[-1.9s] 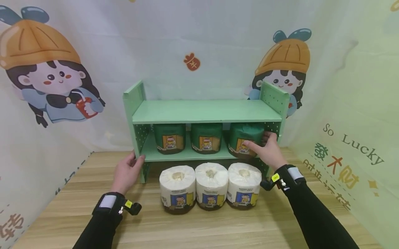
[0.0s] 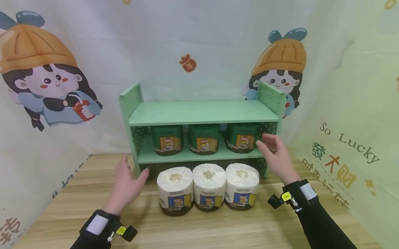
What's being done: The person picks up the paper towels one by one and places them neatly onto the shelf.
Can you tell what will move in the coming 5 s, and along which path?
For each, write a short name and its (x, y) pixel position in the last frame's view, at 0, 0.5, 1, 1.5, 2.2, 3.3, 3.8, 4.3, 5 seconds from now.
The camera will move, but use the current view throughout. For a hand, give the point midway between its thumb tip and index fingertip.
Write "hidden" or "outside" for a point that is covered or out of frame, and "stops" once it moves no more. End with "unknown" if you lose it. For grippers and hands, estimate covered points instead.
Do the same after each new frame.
white-wrapped paper roll: (175, 191) (175, 191) (175, 191) (175, 191) (174, 191) (169, 180) (162, 145) (155, 113) (157, 104)
left hand: (137, 158) (163, 175) (168, 173) (168, 180) (168, 183) (162, 173) (155, 143) (150, 111) (147, 102)
right hand: (251, 138) (267, 136) (262, 140) (258, 149) stops

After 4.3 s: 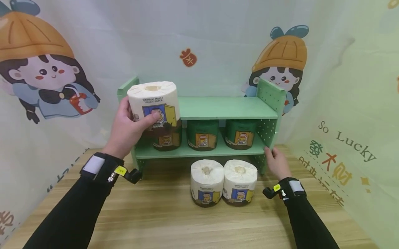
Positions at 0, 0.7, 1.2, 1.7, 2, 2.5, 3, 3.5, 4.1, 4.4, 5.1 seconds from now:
white-wrapped paper roll: (155, 109) (156, 99) (157, 94) stops
left hand: (149, 106) (147, 97) (155, 95) (150, 95) (151, 94) (153, 105) (183, 150) (192, 169) (195, 176) stops

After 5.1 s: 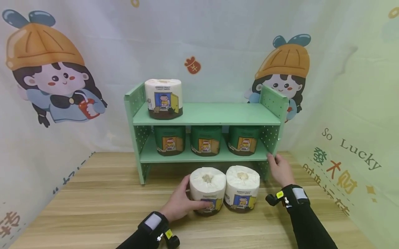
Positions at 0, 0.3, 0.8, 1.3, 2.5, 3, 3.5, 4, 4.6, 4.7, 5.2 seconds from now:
white-wrapped paper roll: (208, 191) (207, 189) (207, 183) (209, 174) (206, 112) (205, 109) (206, 103) (204, 101) stops
left hand: (198, 182) (197, 180) (196, 175) (197, 166) (195, 111) (194, 107) (194, 105) (193, 105) (192, 107) (193, 107) (192, 112)

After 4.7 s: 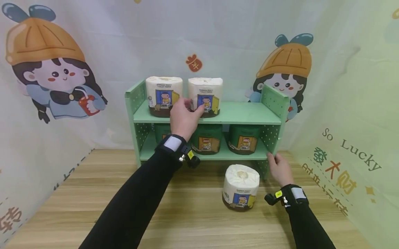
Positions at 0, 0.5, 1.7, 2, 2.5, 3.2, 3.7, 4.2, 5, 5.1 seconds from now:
left hand: (194, 105) (193, 111) (216, 162) (219, 167) (222, 174) (226, 178) (226, 179) (227, 181) stops

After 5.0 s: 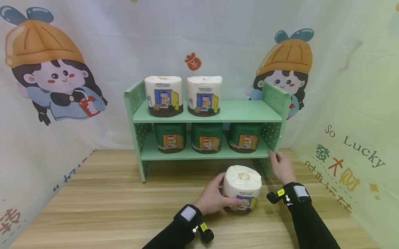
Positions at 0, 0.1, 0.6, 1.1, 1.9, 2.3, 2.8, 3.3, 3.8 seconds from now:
white-wrapped paper roll: (242, 189) (242, 188) (244, 183) (250, 174) (253, 136) (252, 120) (249, 109) (246, 106) (247, 103)
left hand: (230, 180) (231, 180) (231, 175) (234, 166) (237, 131) (236, 116) (233, 107) (233, 105) (233, 104)

